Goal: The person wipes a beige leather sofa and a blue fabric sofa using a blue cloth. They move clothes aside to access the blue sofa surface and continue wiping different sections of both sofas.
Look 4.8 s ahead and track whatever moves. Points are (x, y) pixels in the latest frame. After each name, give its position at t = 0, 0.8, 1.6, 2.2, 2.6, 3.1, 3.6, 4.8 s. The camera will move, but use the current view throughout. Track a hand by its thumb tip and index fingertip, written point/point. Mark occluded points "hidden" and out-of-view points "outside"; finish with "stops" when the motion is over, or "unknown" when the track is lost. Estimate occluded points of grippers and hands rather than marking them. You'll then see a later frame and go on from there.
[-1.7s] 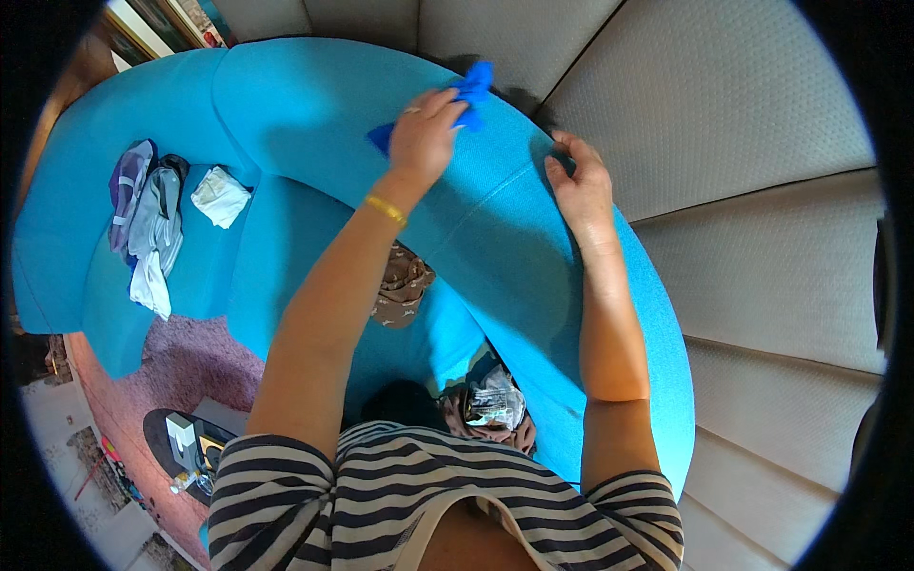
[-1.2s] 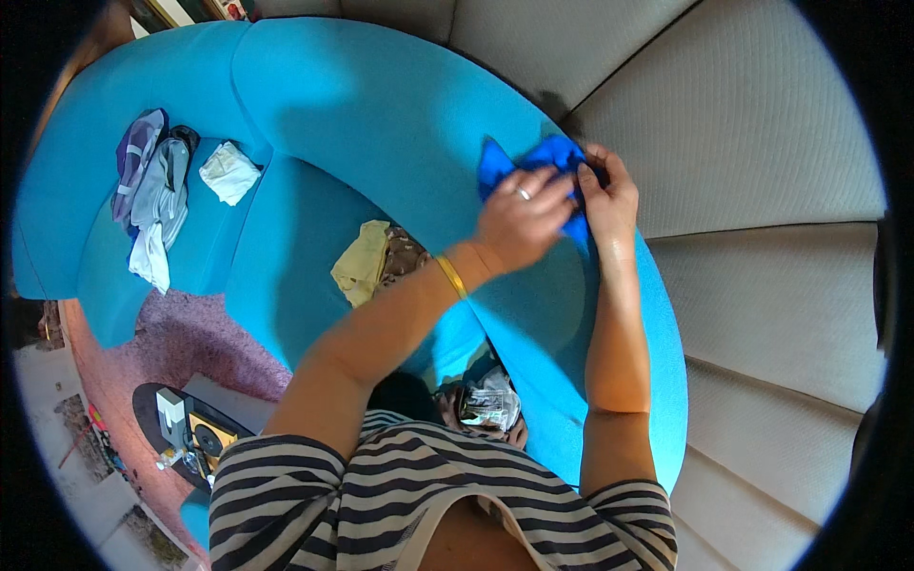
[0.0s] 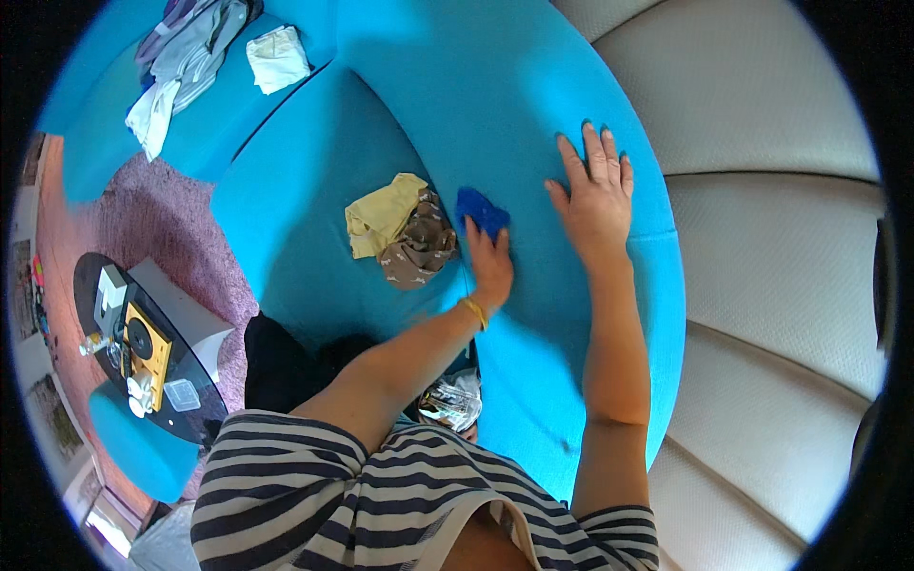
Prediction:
blue cleaning cloth: (483, 213) (457, 243) (521, 117) (593, 147) (510, 101) (491, 147) (448, 192) (412, 240)
yellow garment: (381, 213) (381, 213) (381, 213) (381, 213) (381, 213) (381, 213) (381, 213) (371, 255)
brown patterned garment: (420, 246) (420, 246) (420, 246) (420, 246) (420, 246) (420, 246) (420, 246) (428, 289)
left hand: (505, 230)/(487, 207) (469, 243)/(472, 249) (563, 161)/(560, 125) (641, 192)/(639, 179) (517, 158)/(521, 129) (504, 177)/(495, 142) (472, 196)/(457, 179) (416, 246)/(413, 240)
right hand: (556, 185)/(564, 149) (505, 223)/(503, 191) (536, 196)/(538, 175) (599, 196)/(601, 178) (591, 184)/(586, 169) (564, 195)/(558, 183) (522, 214)/(515, 195) (413, 221)/(418, 204)

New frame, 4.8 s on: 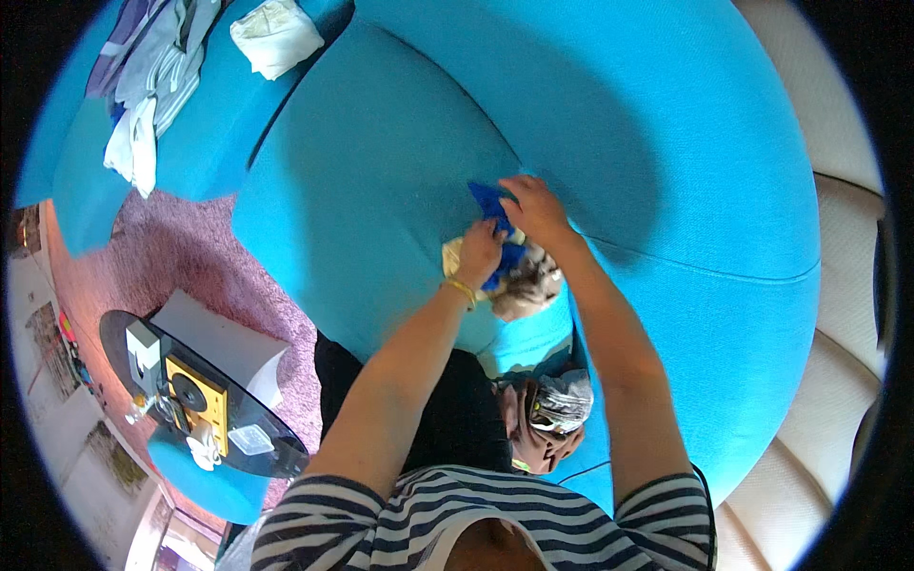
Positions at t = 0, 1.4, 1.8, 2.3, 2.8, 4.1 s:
blue cleaning cloth: (498, 228) (497, 197) (517, 186) (496, 195) (414, 176) (358, 218)
yellow garment: (457, 260) (484, 338) stops
brown patterned garment: (527, 285) (556, 342) stops
left hand: (502, 233)/(494, 225) (430, 260)/(431, 233) (432, 263)/(432, 238) (433, 263)/(434, 241) (430, 267)/(431, 244) (369, 270)/(360, 248)
right hand: (502, 208)/(502, 184) (470, 194)/(490, 174) (505, 197)/(526, 180) (493, 217)/(502, 191) (418, 219)/(410, 194) (380, 251)/(365, 232)

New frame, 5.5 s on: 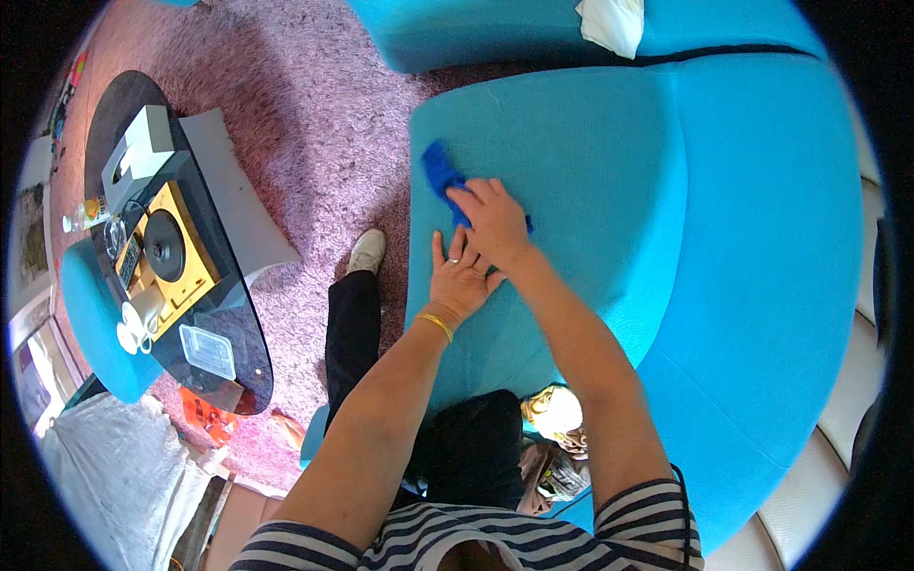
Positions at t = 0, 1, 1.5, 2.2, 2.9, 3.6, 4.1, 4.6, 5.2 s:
blue cleaning cloth: (448, 180) (460, 192) (451, 205) (428, 175) (428, 192) (423, 156) (474, 100) (477, 108) (589, 109)
left hand: (505, 277)/(499, 237) (468, 191)/(435, 158) (450, 224)/(436, 209) (453, 205)/(441, 184) (430, 199)/(431, 197) (428, 168)/(425, 161) (466, 116)/(468, 100) (467, 110)/(464, 104) (582, 110)/(577, 88)
right hand: (475, 213)/(462, 185) (486, 148)/(496, 122) (498, 148)/(509, 121) (497, 137)/(510, 112) (477, 137)/(484, 111) (478, 143)/(487, 117) (475, 155)/(486, 133) (460, 153)/(468, 131) (565, 136)/(584, 103)

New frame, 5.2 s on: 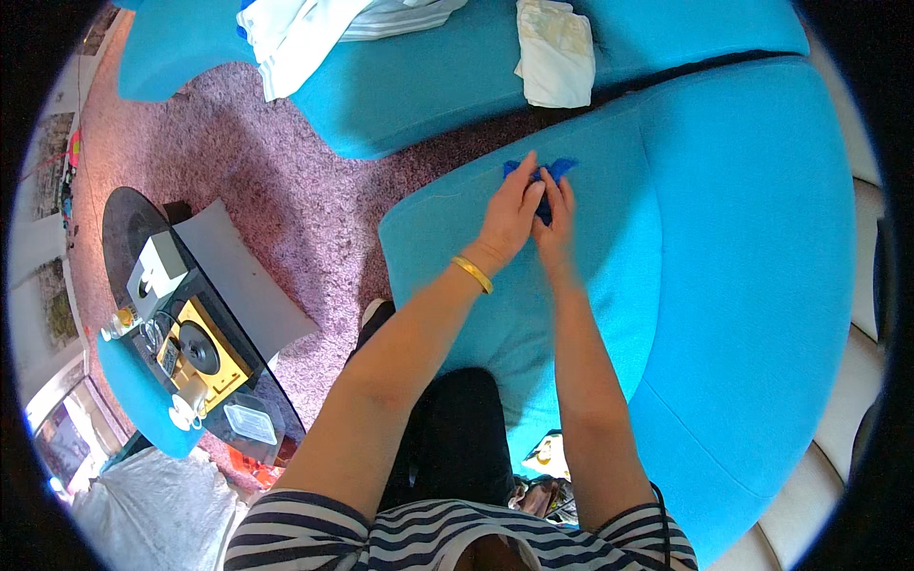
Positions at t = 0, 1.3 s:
blue cleaning cloth: (540, 183) (571, 134)
left hand: (531, 191)/(524, 165) (459, 216)/(452, 191)
right hand: (522, 213)/(536, 176) (553, 162)/(553, 141)

